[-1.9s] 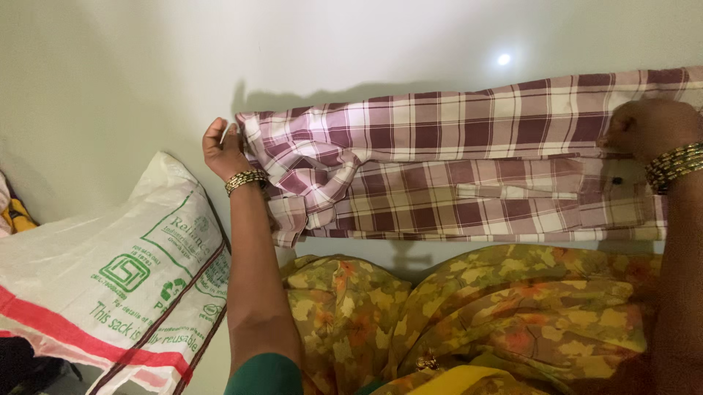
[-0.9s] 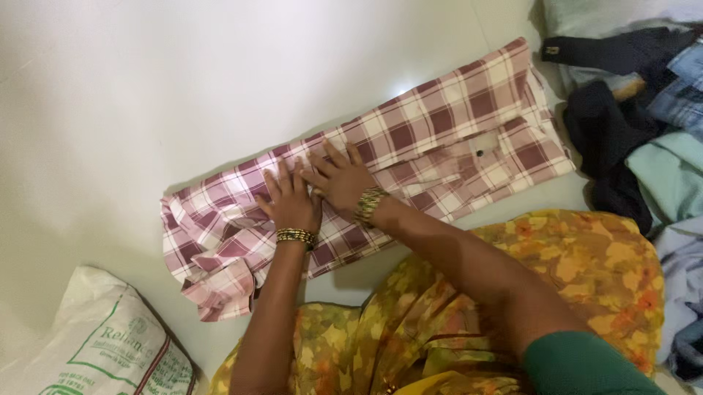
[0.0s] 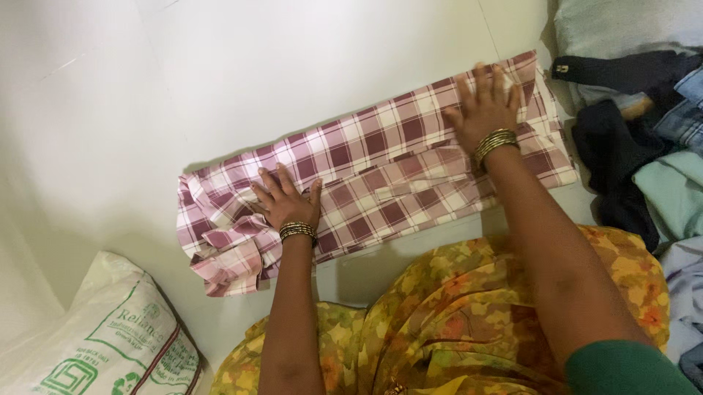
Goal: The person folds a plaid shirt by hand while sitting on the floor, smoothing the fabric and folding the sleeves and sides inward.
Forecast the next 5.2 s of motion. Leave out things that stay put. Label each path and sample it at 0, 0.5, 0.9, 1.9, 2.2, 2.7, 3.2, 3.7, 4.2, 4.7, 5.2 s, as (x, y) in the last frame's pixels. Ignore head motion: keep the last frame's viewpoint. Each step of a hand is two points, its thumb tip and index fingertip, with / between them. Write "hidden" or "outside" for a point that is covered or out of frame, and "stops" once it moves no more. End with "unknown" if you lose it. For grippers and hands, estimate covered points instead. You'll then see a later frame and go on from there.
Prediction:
maroon and white plaid shirt: (376, 171) (376, 171) (376, 171) (376, 171) (376, 171) (376, 171) (376, 171) (376, 171) (376, 171) (388, 181) (388, 167)
left hand: (319, 180)/(278, 164) (317, 157)/(285, 136) (250, 173)/(212, 164) (274, 160)/(242, 147) (230, 186)/(200, 177) (369, 238)/(355, 204) (333, 275)/(311, 247) (340, 286)/(322, 256) (327, 294)/(308, 282) (250, 290)/(214, 289) (232, 289)/(222, 282)
right hand: (445, 106)/(460, 73) (346, 152)/(346, 120) (454, 97)/(469, 65) (415, 109)/(424, 74) (483, 89)/(502, 55) (414, 219)/(411, 186) (513, 186)/(528, 147) (498, 214)/(504, 184) (484, 248)/(474, 220) (420, 275)/(407, 241) (426, 281)/(415, 252)

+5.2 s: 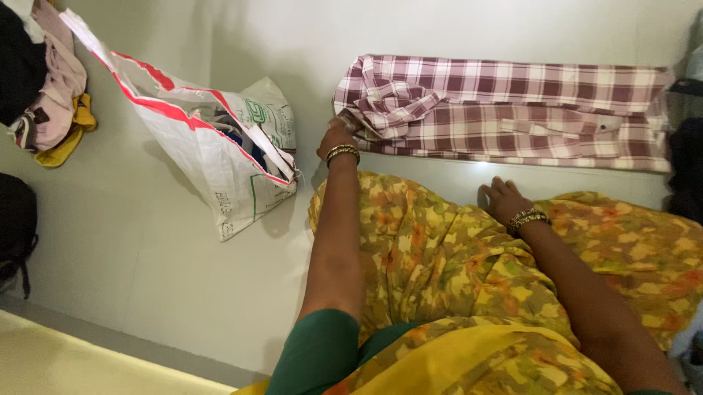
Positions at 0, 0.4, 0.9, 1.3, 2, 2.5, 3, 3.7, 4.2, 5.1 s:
maroon and white plaid shirt: (501, 111) (496, 123) (491, 128) (495, 121) (500, 121) (494, 112) (477, 113) (474, 111) (477, 108) (469, 113)
left hand: (343, 142)/(336, 135) (383, 179)/(387, 186) (450, 288)/(450, 279) (436, 258)/(432, 245) (434, 127)/(458, 122) (414, 98)/(411, 101) (398, 64)/(391, 55) (364, 85)/(338, 78) (352, 81)/(328, 67) (393, 64)/(386, 71)
right hand: (482, 215)/(483, 191) (488, 218)/(493, 186) (449, 290)/(448, 255) (504, 227)/(502, 224) (554, 250)/(536, 237) (650, 102)/(651, 98) (596, 96)/(605, 83) (574, 93)/(575, 87) (577, 90)/(582, 78) (579, 85)/(584, 77)

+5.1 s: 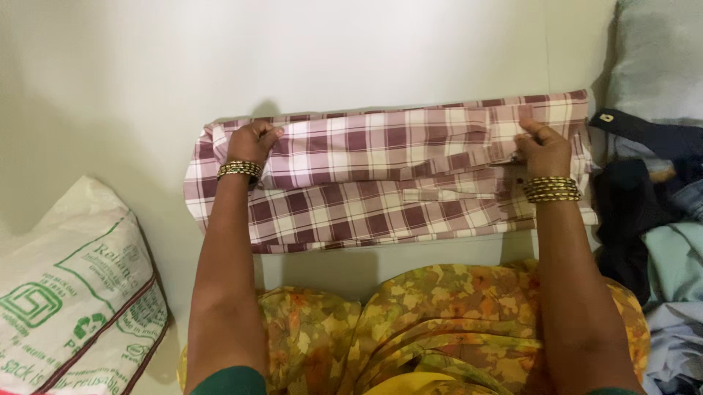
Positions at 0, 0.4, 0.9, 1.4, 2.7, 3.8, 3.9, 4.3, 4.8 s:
maroon and white plaid shirt: (393, 176) (398, 172) (399, 174) (407, 175) (399, 180) (410, 185) stops
left hand: (281, 133)/(274, 142) (276, 128)/(270, 134) (271, 130)/(272, 127) (324, 155)/(300, 128) (248, 147)/(245, 147) (349, 153)/(330, 119) (319, 148)/(294, 119) (286, 144)/(261, 120) (322, 141)/(295, 112)
right hand: (518, 137)/(523, 124) (518, 140)/(522, 125) (512, 135)/(517, 122) (457, 152)/(470, 127) (462, 155)/(474, 129) (466, 155)/(479, 130) (464, 154)/(477, 128) (468, 140)/(477, 132) (391, 155)/(402, 120)

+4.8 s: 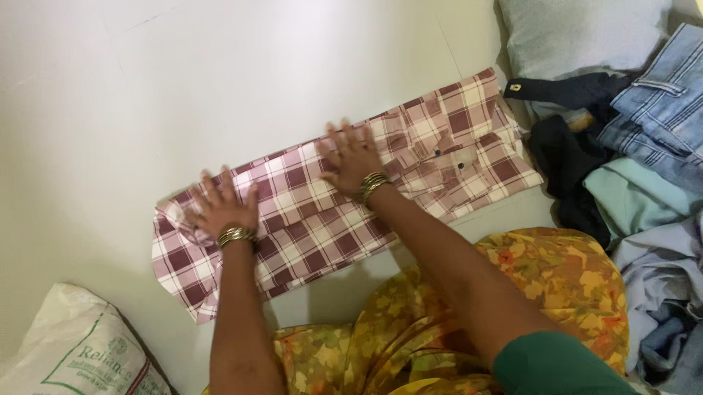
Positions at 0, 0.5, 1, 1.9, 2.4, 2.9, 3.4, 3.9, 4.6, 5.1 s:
left hand: (256, 184)/(223, 167) (202, 208)/(172, 195) (303, 174)/(282, 152) (192, 222)/(166, 210) (320, 189)/(299, 167) (192, 230)/(169, 222) (270, 200)/(249, 179) (140, 234)/(148, 232) (157, 213)/(158, 216) (262, 175)/(243, 160)
right hand: (318, 175)/(319, 142) (410, 115)/(422, 85) (305, 177)/(302, 149) (446, 114)/(466, 92) (327, 187)/(331, 154) (341, 179)/(346, 148) (347, 178)/(351, 148) (351, 177)/(356, 148) stops

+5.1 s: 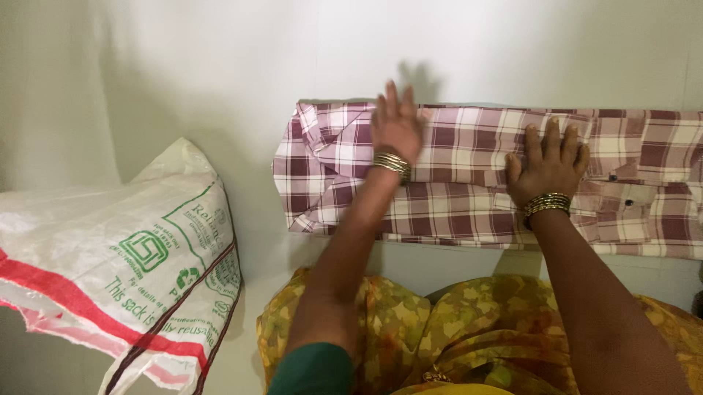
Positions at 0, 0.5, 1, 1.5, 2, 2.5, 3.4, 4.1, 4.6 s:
maroon and white plaid shirt: (492, 178) (492, 178) (492, 178) (492, 178) (492, 178) (492, 178) (474, 176) stops
left hand: (416, 110)/(403, 86) (325, 126)/(296, 110) (421, 135)/(404, 96) (349, 121)/(324, 94) (411, 100)/(384, 75) (399, 121)/(376, 90) (355, 122)/(333, 95) stops
right hand: (512, 156)/(532, 127) (508, 154)/(529, 124) (439, 150)/(452, 113) (584, 128)/(617, 95) (575, 124)/(610, 114) (534, 130)/(556, 97) outside outside (682, 135)/outside

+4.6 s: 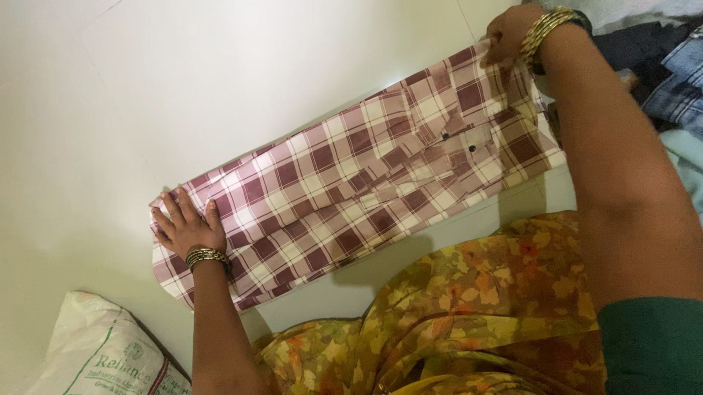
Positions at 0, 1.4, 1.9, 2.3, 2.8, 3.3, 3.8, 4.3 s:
left hand: (211, 202)/(180, 190) (203, 201)/(167, 199) (274, 179)/(243, 160) (219, 203)/(188, 192) (315, 181)/(297, 153) (285, 184)/(256, 164) (245, 192)/(214, 179) (226, 212)/(196, 202)
right hand: (486, 65)/(501, 49) (461, 66)/(494, 29) (350, 147)/(351, 108) (420, 94)/(437, 55) (338, 171)/(339, 144) (370, 135)/(376, 99) (396, 110)/(407, 72) (461, 92)/(481, 56)

